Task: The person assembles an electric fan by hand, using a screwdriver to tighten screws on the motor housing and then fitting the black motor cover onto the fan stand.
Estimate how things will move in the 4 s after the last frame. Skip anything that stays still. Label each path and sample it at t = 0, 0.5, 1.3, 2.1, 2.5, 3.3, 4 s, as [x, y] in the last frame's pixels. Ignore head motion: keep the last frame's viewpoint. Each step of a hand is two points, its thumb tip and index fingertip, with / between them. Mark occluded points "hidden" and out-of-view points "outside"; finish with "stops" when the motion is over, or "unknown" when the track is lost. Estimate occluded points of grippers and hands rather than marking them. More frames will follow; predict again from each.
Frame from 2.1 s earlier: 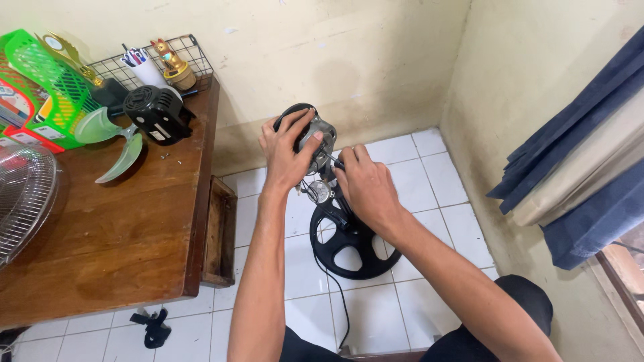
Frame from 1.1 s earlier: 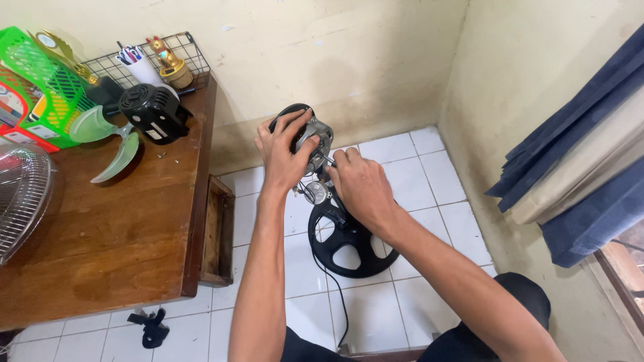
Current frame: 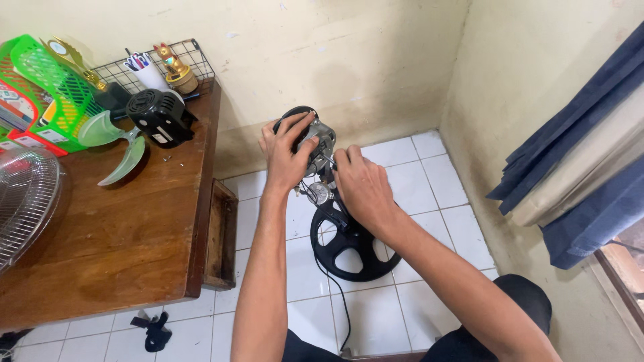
black-handled screwdriver: [334, 165] [336, 163] [333, 162] [336, 163] [331, 162] [331, 165] [347, 171]

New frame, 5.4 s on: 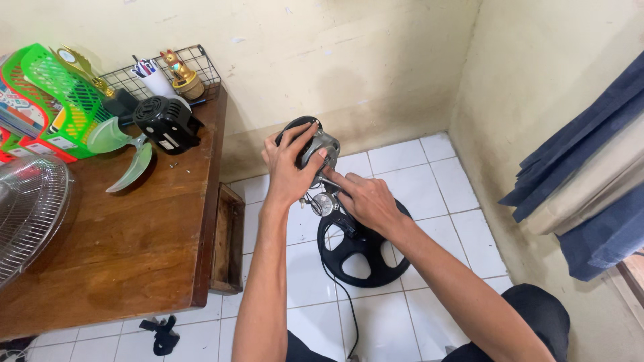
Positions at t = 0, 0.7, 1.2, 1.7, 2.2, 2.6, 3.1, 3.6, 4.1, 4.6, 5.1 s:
black-handled screwdriver: [337, 186] [329, 186] [340, 189] [343, 190] [364, 173] [352, 161] [356, 158] [353, 160] [348, 131] [351, 132] [355, 135]
left hand: [325, 153]/[318, 129] [330, 161]/[310, 129] [329, 163]/[312, 132] [331, 167]/[314, 133] [331, 171]/[312, 133] [330, 171]/[313, 135] [308, 170]/[312, 136] [304, 169]/[313, 137] [293, 141]/[315, 137] [296, 132]/[285, 115] [295, 121]/[300, 120]
right hand: [340, 193]/[324, 167] [336, 192]/[323, 170] [341, 196]/[328, 164] [341, 196]/[331, 164] [340, 172]/[339, 158] [332, 165]/[332, 164] [331, 164]/[329, 167] [331, 169]/[330, 167] [326, 143]/[332, 109] [330, 141]/[335, 111] [333, 140]/[341, 112]

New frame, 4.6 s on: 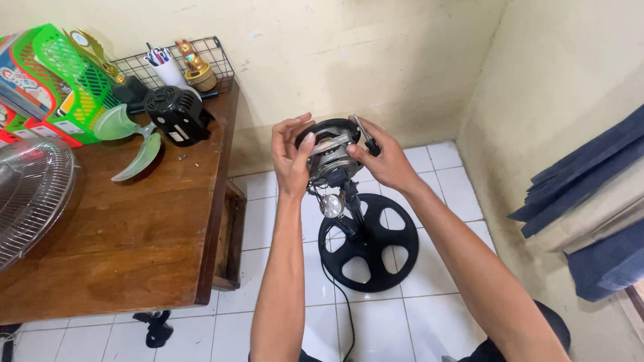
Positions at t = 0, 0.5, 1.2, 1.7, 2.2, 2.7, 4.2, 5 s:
black-handled screwdriver: [368, 140] [372, 144] [371, 151] [383, 196] [367, 197] [367, 196] [357, 215] [255, 208]
left hand: [314, 137]/[302, 119] [312, 126]/[316, 125] [332, 146]/[314, 135] [321, 145]/[307, 140] [318, 134]/[322, 118] [317, 143]/[327, 136] [358, 249]/[348, 226] [267, 222]/[249, 202]
right hand: [348, 149]/[353, 118] [350, 148]/[359, 119] [348, 154]/[356, 124] [365, 195]/[367, 182] [347, 201]/[357, 180] [345, 196]/[358, 181] [353, 230]/[348, 210] [272, 229]/[266, 213]

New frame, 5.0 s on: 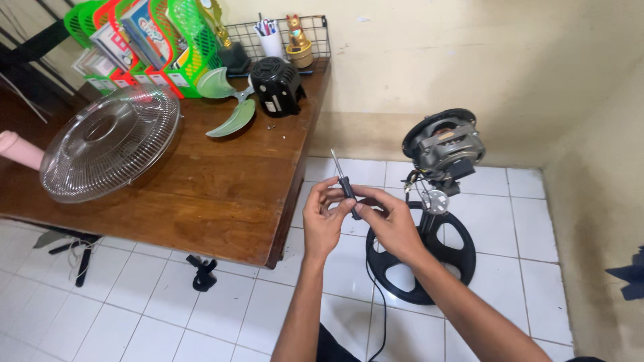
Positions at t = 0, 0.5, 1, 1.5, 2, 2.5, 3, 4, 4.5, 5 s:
black-handled screwdriver: [345, 184] [291, 165] [273, 159] [264, 156] [269, 160] [268, 160] [264, 155] [262, 145] [263, 148] [274, 155]
black motor cover: [277, 86] [277, 86] [277, 86] [277, 86] [277, 86] [277, 86] [277, 86] [276, 72] [279, 64] [334, 105]
left hand: [354, 200]/[339, 177] [273, 164]/[261, 154] [267, 170]/[265, 157] [272, 171]/[273, 158] [273, 171]/[272, 157] [276, 168]/[274, 158] [280, 165]/[272, 158] [288, 162]/[277, 154] [289, 162]/[256, 150] [309, 179]/[298, 170]
right hand: [357, 208]/[353, 192] [302, 183]/[299, 167] [284, 173]/[287, 161] [275, 168]/[278, 160] [285, 165]/[282, 160] [286, 167]/[283, 162] [291, 137]/[294, 129] [285, 97]/[299, 50] [285, 93]/[306, 55] [336, 141]/[371, 121]

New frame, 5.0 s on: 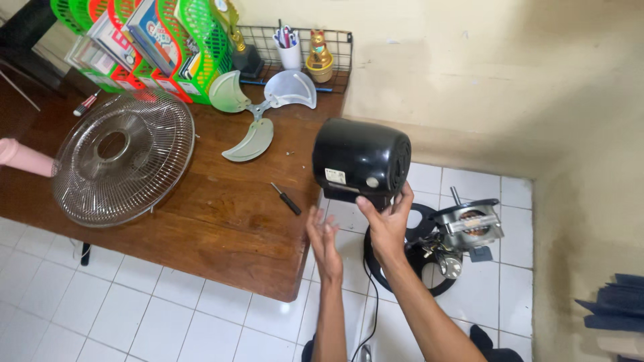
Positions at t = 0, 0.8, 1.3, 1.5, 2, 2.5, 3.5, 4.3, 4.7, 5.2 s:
black motor cover: [361, 163] [446, 281] [502, 324] [520, 350] [577, 361] [582, 361] outside [555, 361] outside [535, 341]
left hand: [328, 226]/[314, 208] [393, 298]/[399, 268] outside/[439, 320] outside/[459, 343] outside outside/[477, 294] outside/[486, 343] outside/[490, 333] outside/[482, 318] [448, 327]/[488, 311]
right hand: [360, 200]/[396, 177] outside/[504, 301] [550, 352]/[547, 319] outside/[563, 330] outside/[565, 335] outside/[553, 342] outside outside outside outside/[583, 344]

